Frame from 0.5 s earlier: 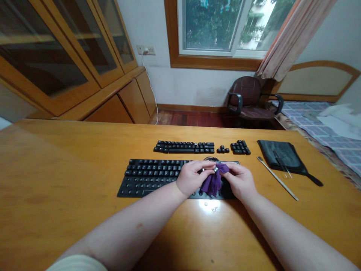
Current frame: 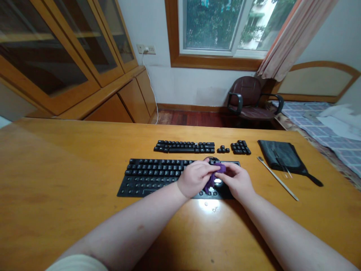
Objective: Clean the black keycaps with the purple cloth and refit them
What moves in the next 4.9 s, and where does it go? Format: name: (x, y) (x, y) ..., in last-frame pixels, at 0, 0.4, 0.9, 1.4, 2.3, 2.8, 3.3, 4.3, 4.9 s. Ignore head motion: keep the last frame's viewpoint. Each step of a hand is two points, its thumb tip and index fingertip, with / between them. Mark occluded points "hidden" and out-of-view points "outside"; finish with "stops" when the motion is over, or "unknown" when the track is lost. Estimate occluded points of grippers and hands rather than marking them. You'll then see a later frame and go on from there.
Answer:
purple cloth: (214, 176) (216, 176) (215, 181) (215, 179) (240, 166) hidden hidden (256, 206) (267, 161)
small black keycap: hidden hidden hidden (217, 167) (233, 165) (230, 174) stops
left hand: (213, 172)/(221, 170) (213, 171)/(218, 168) (215, 172)/(218, 165) (215, 170)/(218, 165) (218, 178)/(222, 171) (218, 182)/(221, 171) stops
right hand: (216, 173)/(217, 167) (217, 172)/(217, 168) (221, 168)/(219, 163) (221, 172)/(220, 163) (232, 167)/(229, 163) (235, 175)/(232, 173) (234, 177)/(233, 179) (233, 179)/(233, 183) (248, 140)/(251, 142)

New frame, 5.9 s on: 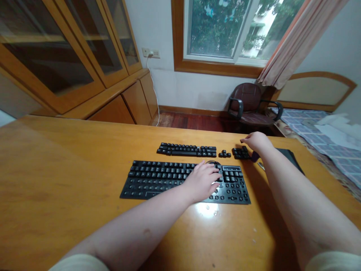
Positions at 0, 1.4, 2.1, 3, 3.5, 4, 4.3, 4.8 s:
purple cloth: (255, 157) (222, 178) (222, 189) (220, 182) (221, 183) (221, 185) (218, 184) (218, 187)
small black keycap: (242, 141) (220, 171) (219, 177) (221, 175) (221, 173) (221, 174) (223, 174) (225, 174)
left hand: (219, 185)/(222, 178) (216, 174)/(220, 166) (219, 180)/(217, 177) (218, 176)/(222, 171) (219, 178)/(221, 170) (218, 178)/(221, 165) (214, 177)/(221, 169) (215, 179)/(225, 173)
right hand: (241, 140)/(246, 144) (226, 172)/(230, 165) (223, 176)/(220, 174) (222, 176)/(222, 169) (226, 173)/(221, 169) (225, 175)/(222, 172) (219, 178)/(218, 173) (219, 178)/(219, 178)

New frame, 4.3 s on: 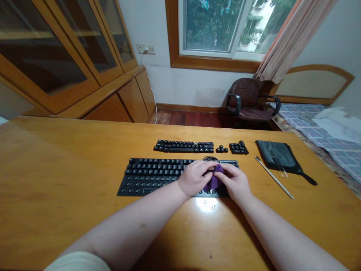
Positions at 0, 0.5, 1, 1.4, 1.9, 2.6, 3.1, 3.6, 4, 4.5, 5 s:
purple cloth: (214, 178) (215, 181) (223, 178) (223, 185) (271, 176) hidden hidden hidden (264, 185) (260, 155) (256, 154)
small black keycap: (219, 168) (221, 168) (223, 168) (215, 172) (249, 165) (235, 172) stops
right hand: (215, 173)/(214, 168) (216, 173)/(216, 172) (231, 168)/(227, 170) (214, 174)/(215, 169) (253, 171)/(249, 165) (236, 175)/(233, 173) (235, 175)/(235, 175) (234, 175)/(233, 175) (253, 154)/(256, 159) (242, 139)/(249, 143) (245, 139)/(251, 142)

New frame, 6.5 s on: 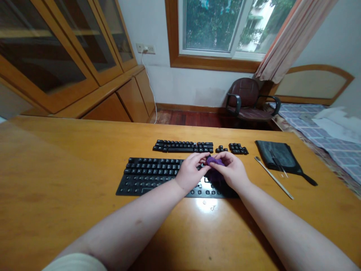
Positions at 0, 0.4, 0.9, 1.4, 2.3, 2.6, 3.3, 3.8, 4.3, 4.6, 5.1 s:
purple cloth: (214, 165) (217, 167) (218, 169) (220, 171) (218, 168) (217, 171) (216, 170) (218, 170) (216, 170) (215, 173) (217, 170)
long black keycap: (206, 160) (208, 161) (212, 162) (214, 166) (208, 161) (205, 160) (206, 159) (213, 164) (208, 162) (208, 160) (209, 163)
left hand: (209, 167)/(210, 155) (211, 168)/(211, 157) (212, 169)/(211, 155) (214, 173)/(215, 160) (206, 165)/(209, 158) (206, 163)/(207, 156) (208, 163)/(208, 150) (213, 171)/(208, 150) (209, 167)/(212, 158) (209, 165)/(209, 156) (210, 169)/(209, 158)
right hand: (211, 163)/(216, 161) (210, 164)/(211, 156) (216, 156)/(216, 152) (217, 159)/(214, 158) (217, 159)/(215, 155) (216, 164)/(212, 160) (215, 163)/(212, 159) (216, 161)/(213, 158) (215, 161)/(213, 157) (214, 163)/(213, 161) (218, 161)/(215, 160)

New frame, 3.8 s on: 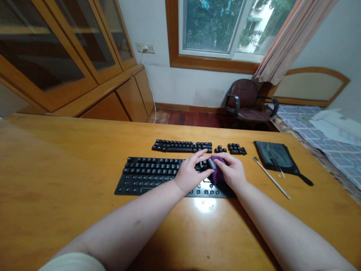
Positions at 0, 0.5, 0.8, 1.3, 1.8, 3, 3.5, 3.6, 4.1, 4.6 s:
purple cloth: (217, 170) (215, 170) (214, 173) (216, 169) hidden (235, 176) hidden hidden hidden hidden
long black keycap: (212, 163) (207, 161) (207, 160) (208, 163) (210, 161) (230, 160) (245, 178) (243, 179) (239, 177) (239, 178)
left hand: (212, 171)/(207, 150) (208, 166)/(211, 158) (208, 165)/(208, 156) (209, 168)/(208, 158) (206, 164)/(210, 157) (206, 166)/(211, 163) (209, 169)/(214, 169) stops

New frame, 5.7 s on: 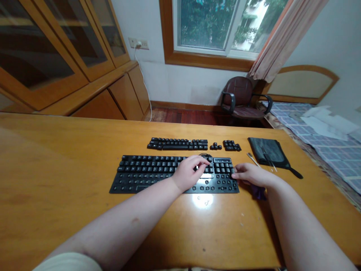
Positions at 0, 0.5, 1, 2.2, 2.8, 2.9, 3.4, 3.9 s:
right hand: (231, 176)/(238, 180) (230, 176)/(237, 179) (232, 175)/(239, 179) (244, 151)/(239, 147) (242, 152)/(243, 149) (242, 152)/(242, 149) (239, 149)/(237, 145) (241, 149)/(238, 145)

